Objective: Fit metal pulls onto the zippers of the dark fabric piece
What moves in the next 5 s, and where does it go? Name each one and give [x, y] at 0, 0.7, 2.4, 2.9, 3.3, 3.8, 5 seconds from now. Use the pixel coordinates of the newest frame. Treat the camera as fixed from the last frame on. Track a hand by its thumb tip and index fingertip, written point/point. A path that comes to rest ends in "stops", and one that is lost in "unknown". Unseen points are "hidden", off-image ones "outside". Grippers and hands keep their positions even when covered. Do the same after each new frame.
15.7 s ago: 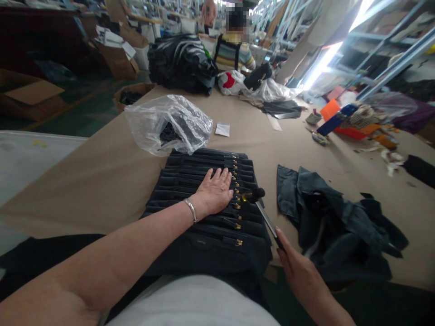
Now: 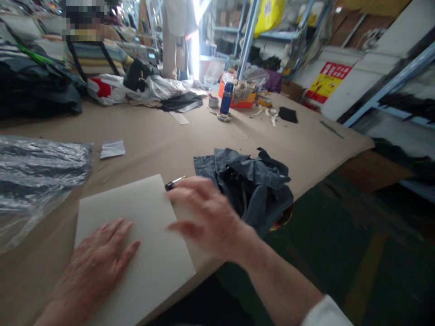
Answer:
dark fabric panel with zipper: [255, 186] [234, 192] hidden [59, 309] [71, 291] hidden outside
left hand: [134, 243]/[131, 223] [134, 242]/[130, 223] [51, 247]/[60, 232] [91, 260]/[91, 260] [92, 264]/[88, 255] outside [146, 262]/[143, 237]
right hand: [197, 201]/[198, 180] [231, 164]/[232, 158] [134, 178]/[131, 178] [113, 219]/[112, 223] [125, 228]/[115, 227] [44, 186]/[68, 185] [135, 226]/[127, 217]

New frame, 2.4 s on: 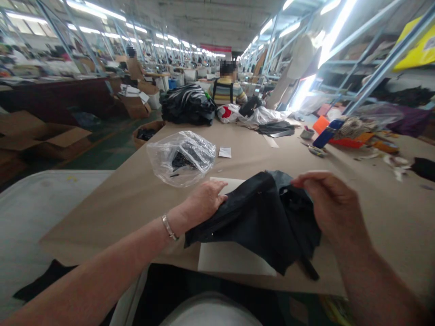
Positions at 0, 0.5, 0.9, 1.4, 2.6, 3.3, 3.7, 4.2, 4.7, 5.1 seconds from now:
dark fabric panel with zipper: [255, 217] [241, 228] [234, 224] [242, 194] [233, 245] [239, 250] stops
dark fabric panel with zipper: hidden hidden hidden hidden hidden [326, 191] [307, 179] [259, 214] [264, 201] [267, 238]
left hand: [227, 197]/[228, 192] [227, 215]/[224, 215] [219, 217]/[217, 211] [220, 181]/[219, 178] [238, 238]/[240, 220] [238, 237]/[241, 219] [268, 198]/[265, 190] [275, 190]/[271, 186] [275, 212]/[286, 200] [262, 224]/[265, 217]
right hand: [298, 183]/[292, 182] [238, 198]/[235, 200] [236, 207]/[232, 203] [256, 170]/[258, 173] [246, 210]/[243, 201] [352, 144]/[349, 156] [356, 125]/[336, 126] [271, 219]/[267, 184] [295, 208]/[277, 191] [290, 226]/[262, 193]

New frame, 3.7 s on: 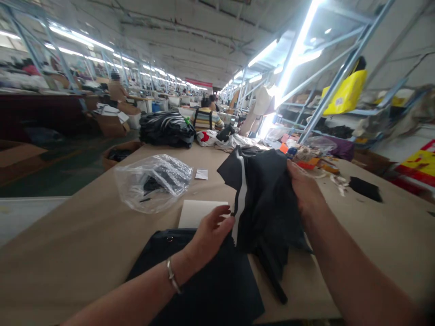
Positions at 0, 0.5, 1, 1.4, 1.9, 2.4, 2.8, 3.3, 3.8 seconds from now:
dark fabric panel with zipper: [264, 199] [221, 236] [225, 222] [226, 260] [216, 242] [220, 295] [187, 298] [194, 282] [188, 279]
left hand: [232, 219]/[231, 212] [234, 211]/[233, 208] [232, 233]/[241, 221] [223, 247]/[226, 239] [210, 224]/[210, 226] [201, 283]/[197, 299] [191, 240]/[186, 245] [195, 233]/[189, 234] [221, 278]/[225, 248]
right hand: [289, 157]/[279, 156] [230, 240]/[226, 206] [250, 227]/[236, 212] [245, 246]/[224, 214] [252, 240]/[236, 234] [252, 292]/[246, 268] [230, 243]/[234, 253] [228, 233]/[231, 241] [237, 263]/[233, 232]

